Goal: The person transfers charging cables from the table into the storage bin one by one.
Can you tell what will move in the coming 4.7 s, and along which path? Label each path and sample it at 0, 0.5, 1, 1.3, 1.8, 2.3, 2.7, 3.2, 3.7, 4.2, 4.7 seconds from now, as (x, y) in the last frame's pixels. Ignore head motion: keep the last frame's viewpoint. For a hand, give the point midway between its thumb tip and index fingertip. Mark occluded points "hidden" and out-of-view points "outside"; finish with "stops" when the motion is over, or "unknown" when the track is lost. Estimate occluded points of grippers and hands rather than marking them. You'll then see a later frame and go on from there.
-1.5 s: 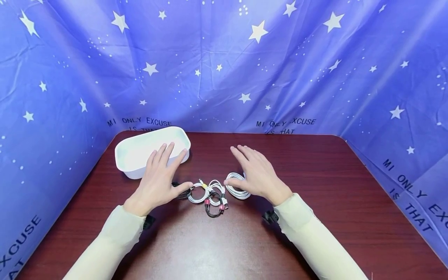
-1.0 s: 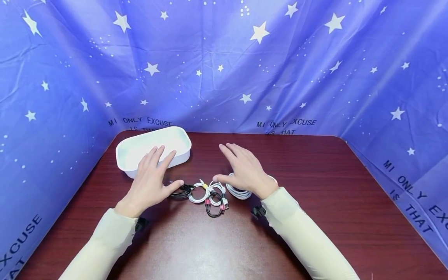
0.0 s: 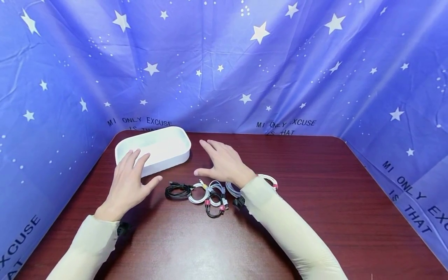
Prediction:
left hand: (159, 167) (147, 165) (133, 163) (128, 162) (125, 163) (131, 165) stops
right hand: (203, 156) (196, 153) (191, 148) stops

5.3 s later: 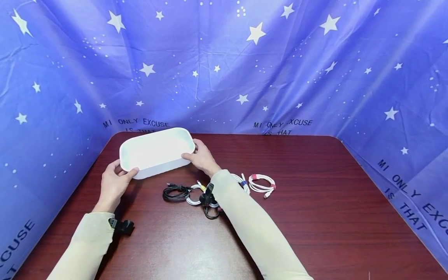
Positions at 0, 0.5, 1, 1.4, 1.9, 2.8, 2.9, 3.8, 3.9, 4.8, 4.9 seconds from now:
white plastic storage bin: (158, 153) (160, 154) (164, 154) (167, 154) (171, 153) (176, 153) (176, 153) (180, 153) (181, 153) (184, 152) (185, 152)
right hand: (192, 148) (195, 148) (198, 150) (201, 150) (204, 151) (209, 151) (210, 151) (214, 151) (214, 151) (217, 151) (218, 151)

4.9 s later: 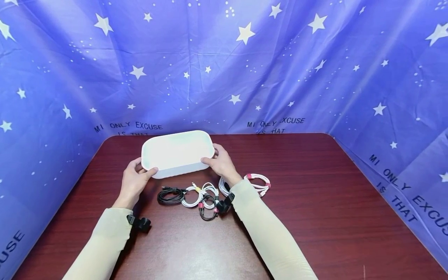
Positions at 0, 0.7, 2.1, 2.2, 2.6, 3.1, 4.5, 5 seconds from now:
white plastic storage bin: (178, 154) (181, 154) (188, 153) (188, 154) (191, 153) (192, 153) (199, 153) (200, 153)
left hand: (153, 163) (156, 163) (164, 162) (165, 162) (166, 162) (168, 161) (175, 160) (177, 160)
right hand: (212, 152) (214, 152) (221, 152) (221, 152) (223, 152) (224, 152) (231, 153) (233, 154)

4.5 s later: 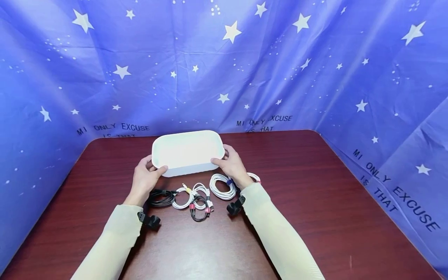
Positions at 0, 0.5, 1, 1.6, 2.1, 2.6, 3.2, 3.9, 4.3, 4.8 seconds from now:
left hand: (164, 162) (165, 161) (167, 161) (170, 161) (172, 160) (173, 160) (173, 160) (174, 161) (172, 169) (170, 177)

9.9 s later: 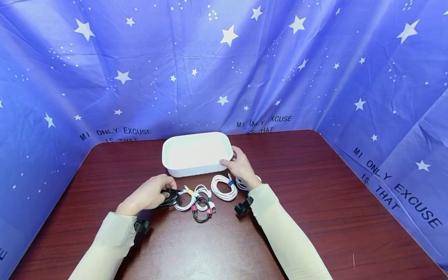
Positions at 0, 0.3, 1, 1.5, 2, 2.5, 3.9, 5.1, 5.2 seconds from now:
coiled black charging cable: (167, 198) (170, 198) (177, 194) (184, 190) (190, 183) (196, 175) (206, 151) (209, 157) (209, 157)
left hand: (174, 194) (176, 193) (183, 190) (190, 185) (198, 178) (202, 170) (211, 145) (215, 152) (216, 153)

